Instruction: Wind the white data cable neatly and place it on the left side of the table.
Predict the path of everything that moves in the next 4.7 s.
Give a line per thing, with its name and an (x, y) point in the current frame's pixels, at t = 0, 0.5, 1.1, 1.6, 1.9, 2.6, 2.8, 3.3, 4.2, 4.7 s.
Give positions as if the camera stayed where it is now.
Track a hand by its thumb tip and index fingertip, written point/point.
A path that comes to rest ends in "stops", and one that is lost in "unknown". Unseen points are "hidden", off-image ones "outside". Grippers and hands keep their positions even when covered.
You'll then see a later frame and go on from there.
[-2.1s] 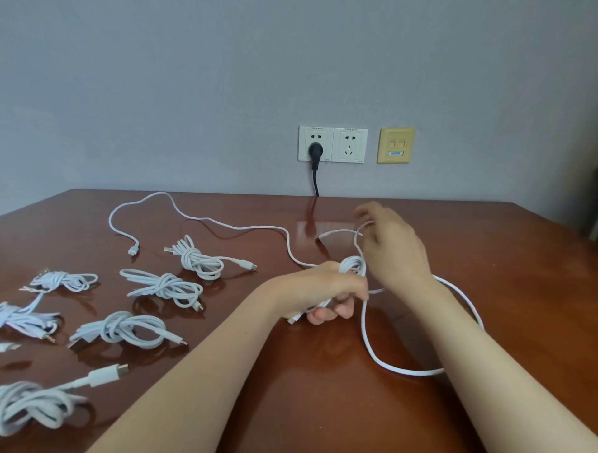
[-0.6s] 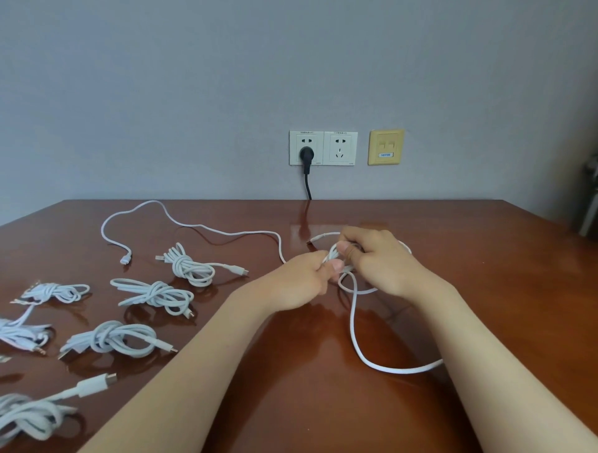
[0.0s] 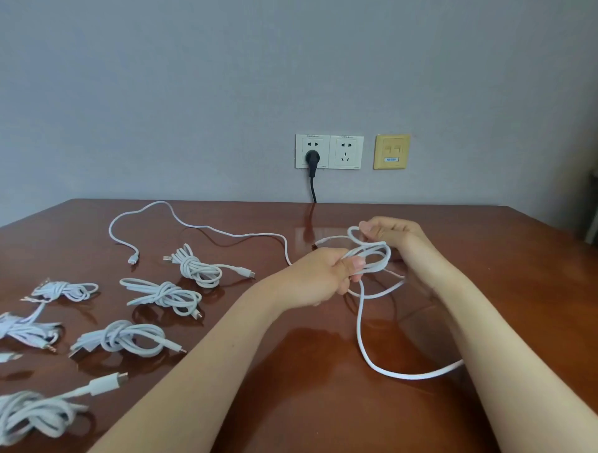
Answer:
off-white data cable: (364, 258) (349, 261) (370, 261) (310, 220) (305, 225) (327, 248) (332, 253) (337, 252) (314, 229) (323, 249)
left hand: (363, 253)/(357, 279) (370, 271)/(355, 281) (372, 261)/(364, 283) (309, 218)/(307, 238) (312, 220)/(302, 222) (333, 244)/(321, 243) (332, 251)/(329, 252) (349, 260)/(339, 256) (313, 235)/(309, 231) (333, 252)/(322, 246)
right hand: (352, 225)/(357, 241) (347, 235)/(349, 245) (354, 225)/(359, 242) (319, 240)/(329, 258) (322, 260)/(317, 253) (340, 231)/(339, 247) (340, 231)/(339, 244) (351, 229)/(346, 245) (323, 246)/(314, 247) (338, 236)/(342, 248)

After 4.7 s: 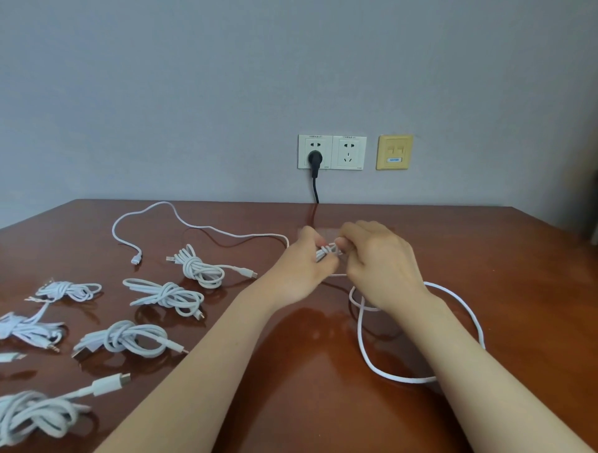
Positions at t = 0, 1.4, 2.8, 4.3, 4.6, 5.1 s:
off-white data cable: (326, 250) (344, 227) (347, 260) (332, 223) (330, 206) (335, 215)
left hand: (337, 253)/(325, 247) (341, 237)/(331, 230) (353, 265)/(341, 255) (342, 224)/(342, 224) (341, 208)/(337, 214) (333, 224)/(343, 222)
right hand: (342, 237)/(345, 249) (340, 245)/(340, 254) (343, 229)/(345, 241) (347, 214)/(336, 224) (345, 209)/(326, 215) (334, 224)/(333, 228)

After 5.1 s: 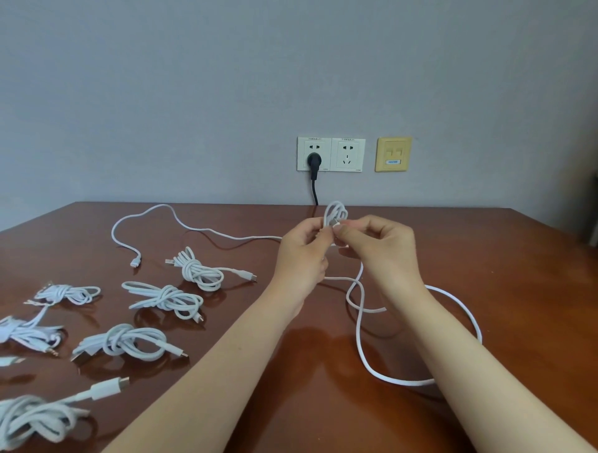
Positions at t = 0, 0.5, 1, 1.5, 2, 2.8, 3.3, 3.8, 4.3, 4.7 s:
off-white data cable: (334, 218) (342, 228) (359, 232) (366, 239) (348, 226) (332, 221) (336, 244) (324, 242) (315, 238) (323, 261)
left hand: (331, 226)/(341, 224) (338, 234)/(351, 227) (340, 237)/(357, 230) (344, 240)/(365, 229) (341, 228)/(357, 211) (328, 228)/(342, 213) (342, 236)/(333, 223) (327, 221)/(317, 222) (315, 233)/(301, 215) (321, 257)/(330, 244)
right hand: (333, 226)/(332, 231) (340, 234)/(344, 238) (343, 241)/(347, 244) (343, 245)/(348, 245) (340, 226)/(340, 234) (333, 227)/(328, 228) (338, 222)/(338, 226) (327, 231)/(321, 241) (324, 246)/(316, 236) (326, 265)/(333, 250)

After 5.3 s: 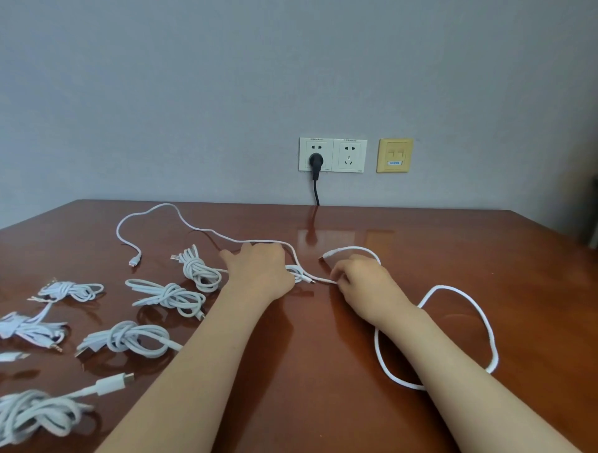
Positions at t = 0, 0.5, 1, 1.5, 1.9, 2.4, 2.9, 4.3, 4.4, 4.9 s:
off-white data cable: (295, 274) (254, 276) stops
bright white data cable: (336, 282) (362, 279) (390, 266) (392, 277) (391, 279) (425, 277) (364, 276) (369, 258) (375, 253) (363, 224)
left hand: (280, 265)/(280, 261) (296, 262)/(303, 260) (292, 274)/(304, 257) (318, 272)/(321, 251) (323, 272)/(322, 250) (329, 286)/(346, 287) (294, 263)/(289, 247) (296, 249)/(299, 239) (302, 246)/(301, 226) (329, 217)/(338, 216)
right hand: (345, 275)/(331, 275) (373, 271)/(372, 257) (400, 276)/(410, 254) (337, 276)/(333, 260) (338, 276)/(332, 248) (357, 277)/(355, 260) (372, 279)/(379, 280) (370, 255)/(374, 273) (377, 253)/(377, 255) (362, 226)/(350, 233)

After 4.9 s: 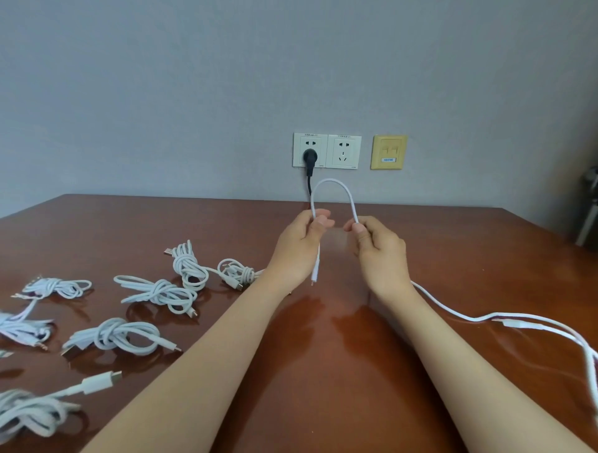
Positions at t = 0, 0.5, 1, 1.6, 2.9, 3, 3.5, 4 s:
bright white data cable: (356, 219) (311, 243) (312, 260) (332, 268) (326, 256) (324, 228) (296, 226) (305, 229)
left hand: (322, 213)/(332, 212) (299, 214)/(314, 226) (286, 239)/(296, 238) (345, 250)/(342, 274) (338, 249)/(341, 256) (326, 236)/(333, 243) (296, 229)/(304, 241) (303, 223)/(320, 233)
right hand: (356, 222)/(343, 229) (314, 246)/(324, 288) (332, 238)/(341, 254) (334, 233)/(338, 244) (340, 226)/(327, 235) (346, 223)/(334, 226) (334, 240)/(332, 249) (312, 254)/(313, 262)

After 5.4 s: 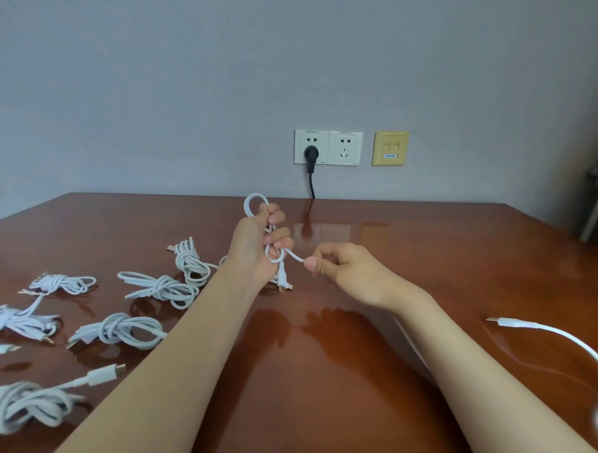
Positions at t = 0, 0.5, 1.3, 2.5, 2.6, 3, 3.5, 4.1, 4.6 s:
bright white data cable: (272, 241) (268, 228) (297, 261) (333, 264) (335, 263) (324, 258) (309, 228) (311, 232) (325, 235)
left hand: (270, 206)/(274, 210) (267, 202)/(281, 215) (300, 201)/(307, 255) (362, 267)/(341, 289) (356, 262)/(341, 287) (332, 233)/(335, 260) (307, 208)/(313, 238) (296, 214)/(320, 238) (319, 217)/(317, 251)
right hand: (303, 258)/(315, 277) (289, 273)/(299, 279) (299, 247)/(299, 254) (340, 237)/(341, 237) (336, 236)/(346, 237) (340, 230)/(341, 242) (328, 233)/(332, 246) (316, 243)/(316, 253) (324, 250)/(332, 268)

